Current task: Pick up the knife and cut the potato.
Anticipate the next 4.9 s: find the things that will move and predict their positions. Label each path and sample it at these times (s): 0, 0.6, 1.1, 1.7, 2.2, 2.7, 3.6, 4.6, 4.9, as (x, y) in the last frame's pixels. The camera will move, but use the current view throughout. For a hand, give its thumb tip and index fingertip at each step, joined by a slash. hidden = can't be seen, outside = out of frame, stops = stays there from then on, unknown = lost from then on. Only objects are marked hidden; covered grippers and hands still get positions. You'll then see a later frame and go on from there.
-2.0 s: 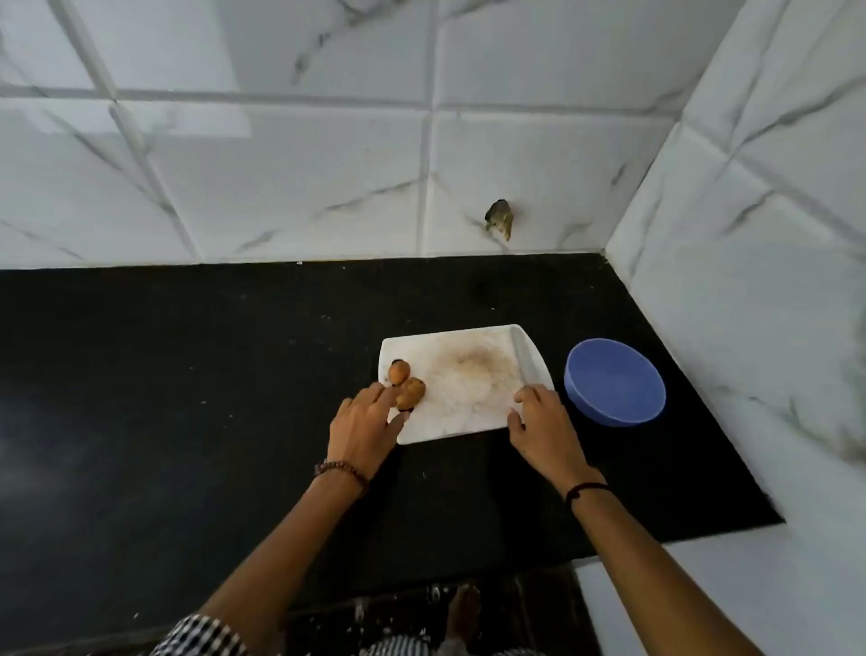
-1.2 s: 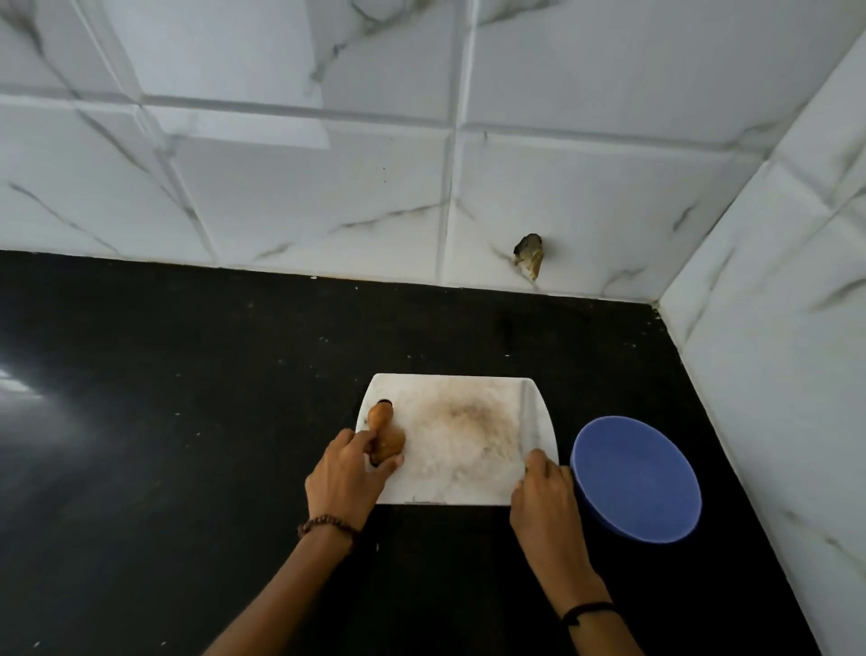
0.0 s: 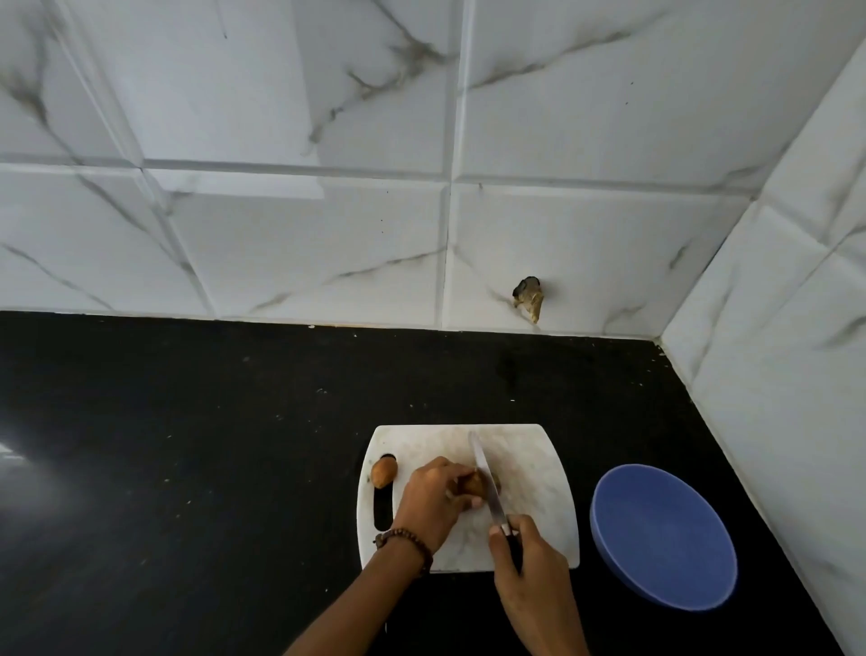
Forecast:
black-handled kitchen knife: (495, 500) (502, 500) (500, 504) (488, 476) (493, 509) (516, 552) (509, 447) (505, 428) (501, 430)
large brown potato: (475, 484) (480, 484) (482, 488) (484, 486) (484, 485) (483, 487) (492, 490) (483, 472) (483, 476)
brown potato half: hidden hidden hidden hidden hidden hidden (448, 467) (420, 448) (420, 448)
left hand: (479, 495)/(484, 474) (485, 494)/(489, 472) (485, 504)/(489, 482) (480, 494)/(479, 471) (480, 495)/(474, 472) (483, 496)/(468, 472) (455, 472)/(446, 449) (491, 480)/(484, 455) (490, 482)/(469, 469)
right hand: (492, 514)/(491, 520) (507, 510)/(503, 513) (502, 537)/(508, 548) (484, 516)/(498, 509) (492, 553)/(503, 552) (523, 601)/(540, 602) (497, 511)/(512, 480) (490, 451)/(500, 469) (490, 456)/(502, 457)

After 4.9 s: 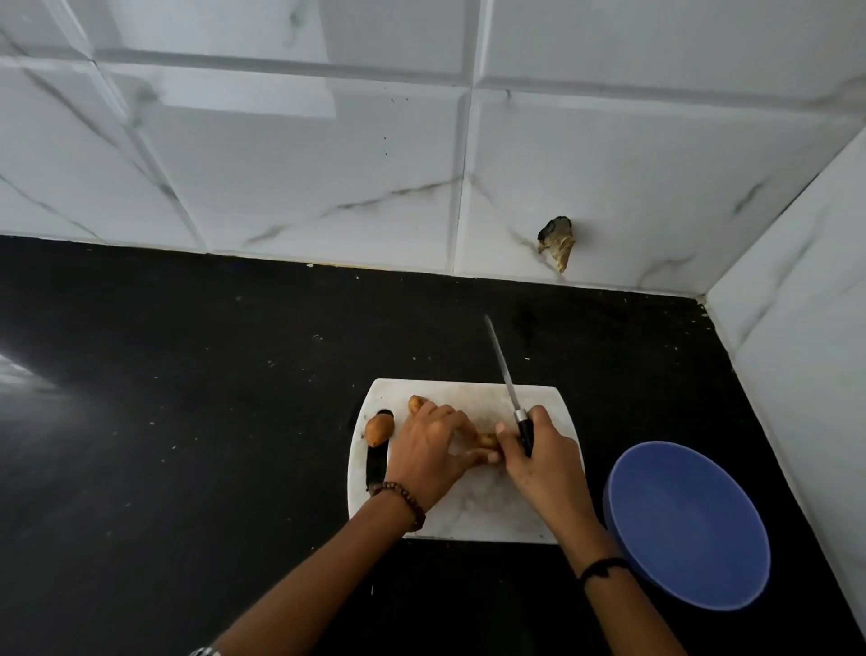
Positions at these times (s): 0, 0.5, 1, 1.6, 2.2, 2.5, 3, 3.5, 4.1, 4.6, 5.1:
black-handled kitchen knife: (511, 392) (517, 437) (503, 447) (498, 445) (492, 466) (500, 489) (524, 534) (525, 438) (481, 370) (434, 351) (507, 392)
large brown potato: (487, 442) (489, 450) (486, 444) (488, 449) (489, 447) (489, 446) (488, 449) (448, 447) (438, 450) (430, 445) (477, 449)
yellow-brown potato chunk: hidden hidden hidden hidden hidden hidden hidden (495, 458) (472, 423) (439, 402) (440, 403)
left hand: (494, 449)/(473, 434) (488, 453)/(487, 422) (487, 444)/(487, 431) (479, 453)/(481, 439) (473, 452)/(483, 444) (474, 448)/(480, 437) (474, 452)/(478, 440) (448, 461)/(457, 434) (450, 457)/(445, 439) (448, 451)/(439, 436) (472, 454)/(470, 448)
right hand: (497, 421)/(510, 423) (509, 457)/(502, 478) (503, 471)/(502, 490) (491, 485)/(507, 481) (489, 504)/(500, 500) (496, 539)/(507, 535) (529, 570)/(538, 589) (499, 498)/(523, 470) (463, 431)/(485, 397) (438, 412)/(449, 384) (495, 439)/(501, 441)

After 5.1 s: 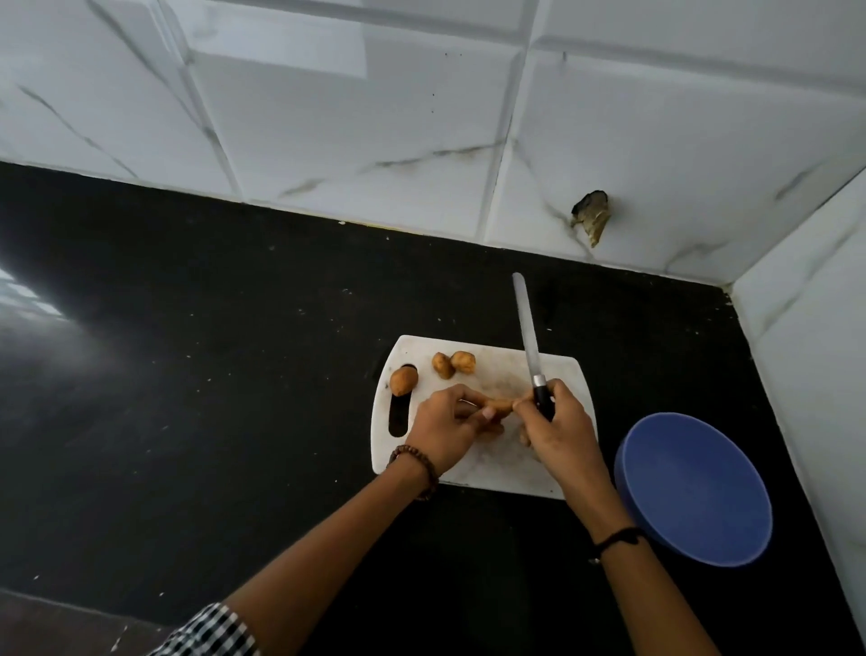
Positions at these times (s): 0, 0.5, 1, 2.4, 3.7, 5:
black-handled kitchen knife: (532, 354) (526, 371) (528, 406) (513, 406) (545, 504) (524, 423)
left hand: (493, 410)/(491, 405) (484, 430)/(480, 413) (498, 423)/(499, 412) (502, 411)/(503, 402) (518, 418)/(509, 406) (503, 419)/(507, 405)
right hand: (516, 398)/(521, 400) (506, 408)/(520, 408) (524, 425)/(518, 451) (507, 433)/(513, 448) (553, 530)/(555, 569) (523, 443)/(516, 465)

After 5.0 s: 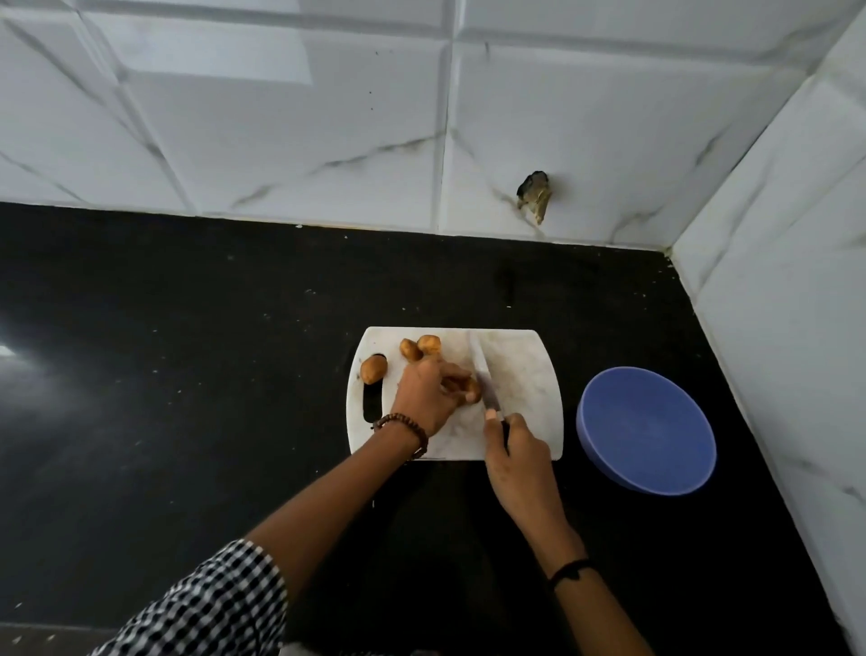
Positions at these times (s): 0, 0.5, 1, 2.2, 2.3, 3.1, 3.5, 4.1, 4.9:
black-handled kitchen knife: (489, 392) (479, 392) (473, 375) (511, 466) (517, 452) (506, 349) (520, 347) (483, 335) (504, 335)
left hand: (471, 392)/(473, 379) (463, 390)/(465, 375) (463, 389)/(465, 373) (466, 393)/(463, 376) (477, 396)/(466, 375) (464, 398)/(457, 378) (460, 382)/(460, 362) (454, 377)/(459, 366) (480, 391)/(481, 374)
right hand: (489, 410)/(485, 432) (473, 420)/(481, 428) (469, 414)/(480, 412) (517, 499)/(523, 532) (521, 483)/(525, 519) (473, 394)/(493, 376) (493, 386)/(513, 377) (474, 373)/(485, 365) (488, 379)/(502, 367)

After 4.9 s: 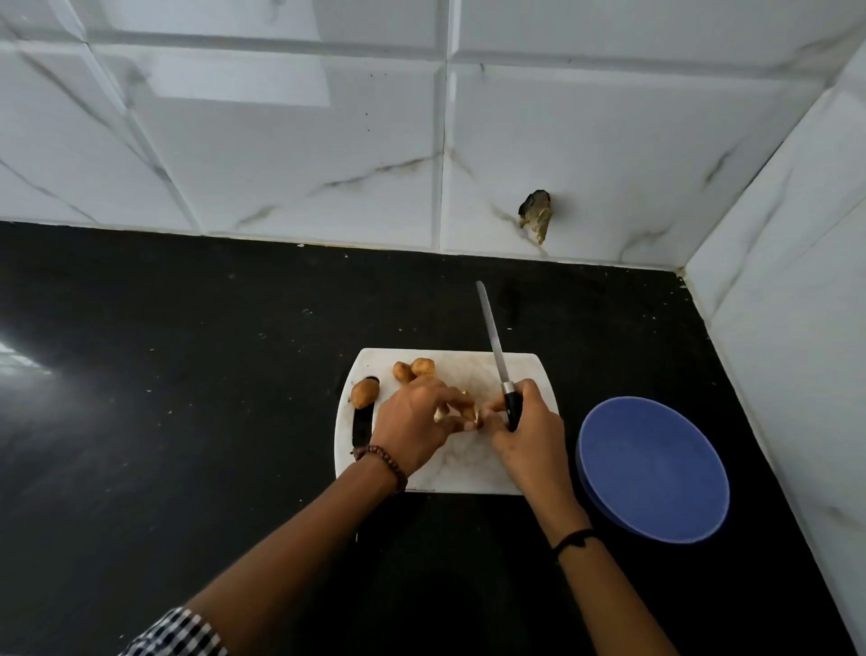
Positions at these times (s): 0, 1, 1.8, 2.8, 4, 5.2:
black-handled kitchen knife: (499, 360) (509, 371) (484, 407) (477, 436) (493, 481) (497, 352)
large brown potato: (467, 413) (464, 419) (465, 418) (461, 428) (459, 431) (475, 410)
left hand: (473, 419)/(474, 401) (458, 438)/(456, 394) (464, 420)/(467, 407) (465, 429)/(465, 417) (459, 424)/(464, 419) (467, 424)/(475, 389)
right hand: (481, 406)/(497, 393) (480, 420)/(499, 407) (481, 430)/(482, 441) (482, 461)/(483, 457) (502, 516)/(501, 520) (471, 415)/(493, 386)

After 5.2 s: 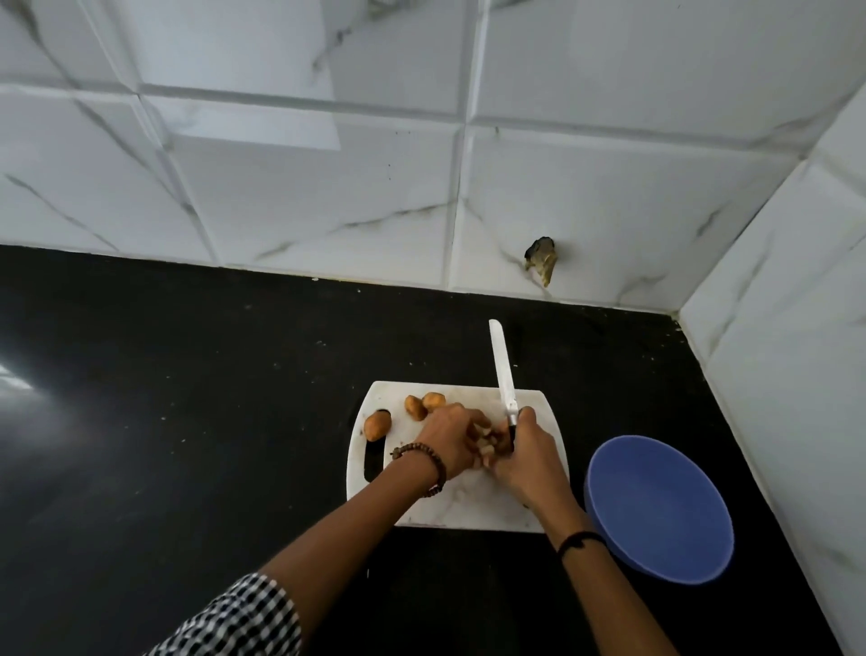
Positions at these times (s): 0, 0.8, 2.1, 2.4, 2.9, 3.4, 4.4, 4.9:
black-handled kitchen knife: (506, 387) (528, 358) (492, 381) (500, 416) (503, 420) (496, 434) (481, 465) (479, 462)
large brown potato: (486, 444) (522, 411) (532, 425) stops
yellow-brown potato chunk: (434, 402) (434, 402) (449, 410) (457, 448) (462, 443) (465, 448) (459, 447) (455, 444)
left hand: (477, 457)/(485, 423) (512, 416)/(519, 392) (448, 410)/(451, 396) (456, 451)/(461, 426) (464, 448)/(468, 432) (469, 449)/(469, 432) (460, 454)/(462, 442) (459, 451)/(466, 444)
right hand: (481, 448)/(502, 420) (520, 412)/(532, 389) (454, 418)/(475, 411) (463, 456)/(480, 444) (481, 456)/(491, 450) (480, 461)/(484, 467) (484, 491)/(488, 504) (482, 492)/(486, 507)

